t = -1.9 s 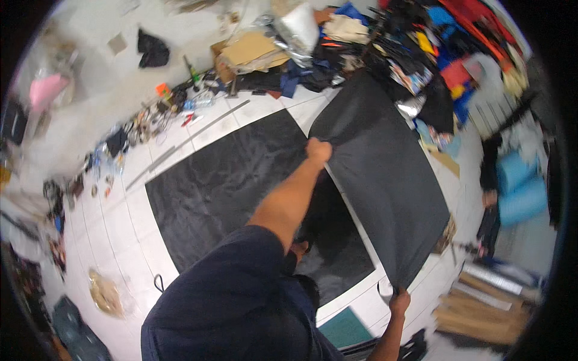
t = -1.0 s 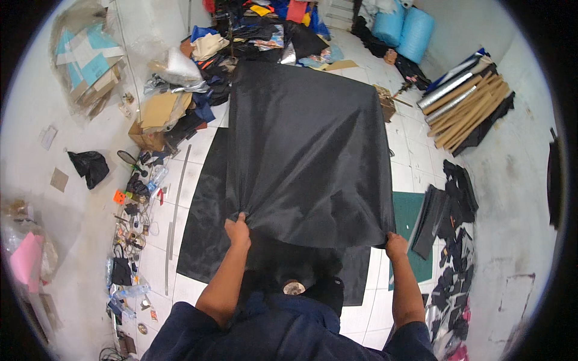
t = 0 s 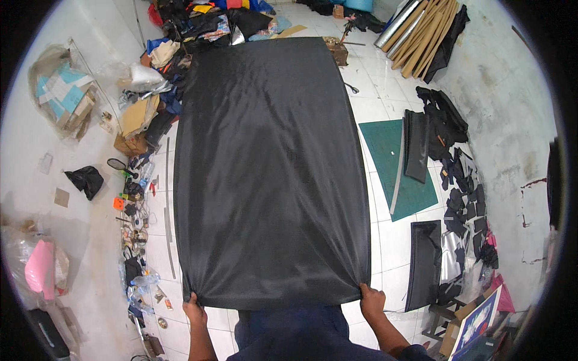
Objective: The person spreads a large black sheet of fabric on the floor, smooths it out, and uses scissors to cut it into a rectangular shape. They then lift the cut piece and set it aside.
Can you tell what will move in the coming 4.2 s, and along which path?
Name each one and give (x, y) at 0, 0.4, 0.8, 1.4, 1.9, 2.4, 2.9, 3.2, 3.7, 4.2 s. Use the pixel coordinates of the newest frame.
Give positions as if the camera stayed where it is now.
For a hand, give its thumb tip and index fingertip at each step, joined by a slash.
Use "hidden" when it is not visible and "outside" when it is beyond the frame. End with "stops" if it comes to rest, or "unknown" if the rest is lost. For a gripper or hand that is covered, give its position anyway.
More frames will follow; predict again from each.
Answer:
large black fabric sheet: (273, 176) (276, 194) (273, 197) (261, 195) (249, 210) (251, 210) (261, 188) (266, 180) (265, 188) (269, 194)
left hand: (194, 293)/(191, 287) (212, 276)/(218, 274) (241, 253)/(245, 256) (195, 254)/(195, 251) (197, 273)/(189, 273) (174, 258)/(171, 257) (205, 245)/(206, 243) (208, 236)/(203, 236) (231, 236)/(232, 236) (240, 234)/(244, 235)
right hand: (365, 293)/(363, 287) (353, 275)/(352, 269) (351, 243)/(350, 235) (353, 235)/(361, 228) (370, 240)/(379, 236) (373, 239)/(380, 236) (349, 243)/(347, 233) (341, 235)/(339, 226) (338, 236)/(340, 224) (285, 239)/(292, 233)

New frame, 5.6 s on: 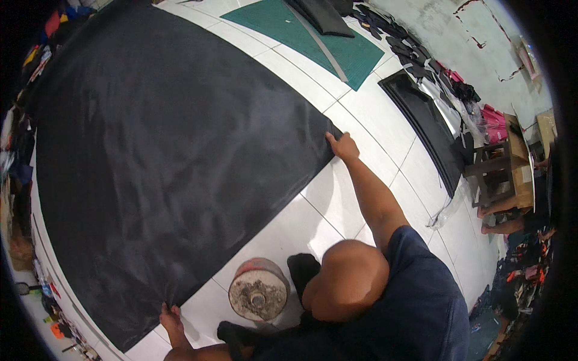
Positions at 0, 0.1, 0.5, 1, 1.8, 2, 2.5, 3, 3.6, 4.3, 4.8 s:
large black fabric sheet: (167, 153) (178, 149) (186, 151) (191, 155) (188, 155) (187, 156) (188, 157) (187, 171) (185, 211) (163, 198) (145, 199)
left hand: (162, 303)/(166, 302) (165, 303)/(169, 303) (165, 307)/(170, 306) (166, 307)/(171, 307) (168, 306)/(173, 307) (168, 307)/(173, 307) (168, 307)/(173, 308) (170, 309)/(174, 310) (162, 315)/(167, 319) (166, 309)/(169, 315) (163, 302)/(164, 315)
right hand: (326, 134)/(344, 139) (331, 136)/(348, 143) (335, 133)/(343, 129) (344, 136)/(348, 135) (342, 135)/(349, 133) (339, 135)/(345, 133) (339, 131)/(344, 129) (342, 129)/(344, 128) (350, 123)/(353, 121) (355, 122)/(357, 119) (336, 126)/(338, 113)

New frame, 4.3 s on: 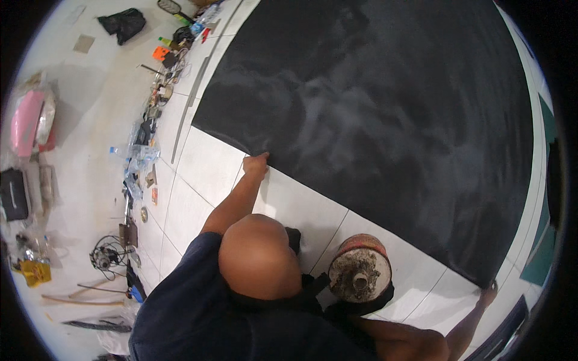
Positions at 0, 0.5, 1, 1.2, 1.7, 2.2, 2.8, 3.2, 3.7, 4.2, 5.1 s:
large black fabric sheet: (388, 113) (383, 95) (362, 80) (353, 81) (337, 66) (335, 65) (330, 54) (326, 54) (327, 55) (331, 58) (388, 72)
red tin can weight: (359, 270) (359, 270) (359, 268) (360, 267) (407, 204) (403, 194) stops
left hand: (267, 154)/(261, 160) (273, 149)/(258, 154) (274, 148)/(260, 156) (275, 149)/(256, 157) (279, 148)/(261, 154) (277, 151)/(259, 158) (263, 136)/(255, 151) (260, 135)/(262, 137) (238, 129)/(238, 128) (220, 131)/(222, 132) (268, 146)/(252, 133)
right hand: (493, 278)/(495, 278) (493, 265)/(502, 262) (364, 290)/(371, 275) (369, 279)/(377, 269) (427, 199)/(438, 201) (424, 183)/(435, 185) (474, 172)/(479, 178) (462, 172)/(474, 178) (423, 189)/(433, 188) (456, 188)/(463, 192) (372, 311)/(390, 301)

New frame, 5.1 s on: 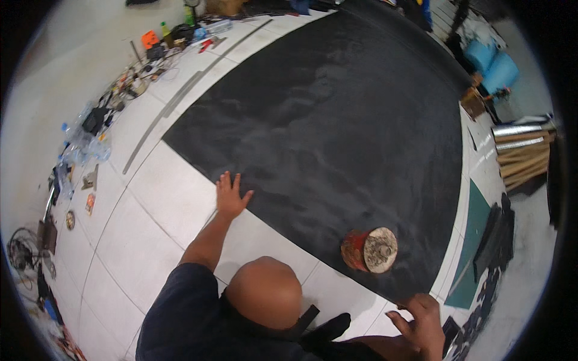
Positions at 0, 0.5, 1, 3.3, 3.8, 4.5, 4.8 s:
left hand: (250, 192)/(236, 174) (247, 185)/(234, 166) (241, 233)/(238, 217) (527, 179)/(522, 178) (530, 170)/(528, 174) (466, 141)/(461, 134) (459, 141)/(456, 136)
right hand: (390, 316)/(401, 307) (371, 329)/(372, 310) (345, 302)/(345, 293) (537, 200)/(534, 199) (535, 156)/(534, 157) (476, 146)/(475, 145) (478, 154)/(477, 153)

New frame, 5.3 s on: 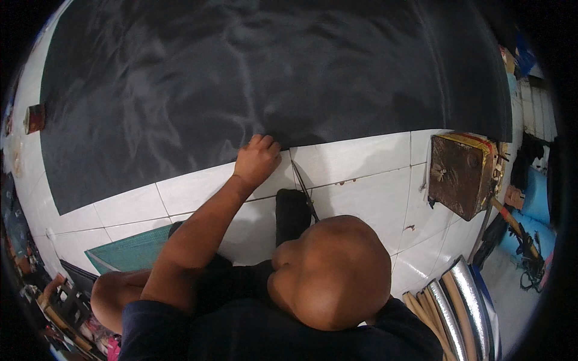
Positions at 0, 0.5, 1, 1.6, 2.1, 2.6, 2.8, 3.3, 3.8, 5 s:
large black fabric sheet: (262, 77) (259, 76) (261, 78) (262, 76) (261, 71) (257, 63) (256, 58) (237, 18) (249, 46) (241, 38)
black tailor scissors: (304, 191) (308, 185) (309, 185) (297, 183) (295, 179) (289, 160) (289, 146) (284, 138) (281, 110) (257, 6)
left hand: (275, 155)/(277, 147) (276, 152)/(277, 146) (275, 151)/(277, 148) (282, 153)/(282, 148) (281, 155)/(282, 152) (279, 155)/(280, 151) (279, 156)/(281, 151) (277, 171)/(277, 155) (277, 177)/(279, 155) (278, 185)/(279, 163)
right hand: (306, 259)/(316, 254) (308, 263)/(316, 258) (310, 264)/(317, 261) (308, 256)/(313, 254) (295, 221)/(301, 220) (285, 185)/(292, 194) (284, 168)/(293, 181) (279, 155)/(288, 168) (273, 126)/(285, 143) (247, 14)/(260, 32)

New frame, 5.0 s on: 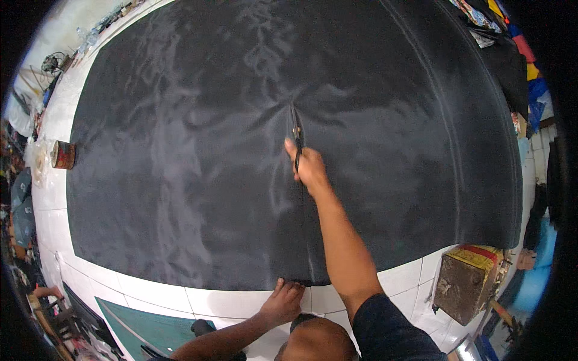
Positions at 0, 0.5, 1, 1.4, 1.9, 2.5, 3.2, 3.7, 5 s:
black tailor scissors: (297, 137) (295, 117) (291, 90) (286, 67) (282, 36) (281, 43) (272, 4) outside (329, 89)
left hand: (298, 305)/(301, 287) (283, 167)/(270, 148) (279, 149)/(263, 133) (278, 153)/(264, 138) (281, 162)/(265, 148) (259, 43)/(246, 35) (258, 50)/(246, 41) (260, 55)/(247, 47) (265, 55)/(252, 48)
right hand: (287, 144)/(297, 165) (285, 124)/(295, 144) (282, 97)/(290, 116) (277, 72)/(288, 89) (274, 40)/(283, 56) (274, 45)/(280, 63) (266, 5)/(273, 15) outside/(271, 1) (320, 99)/(332, 102)

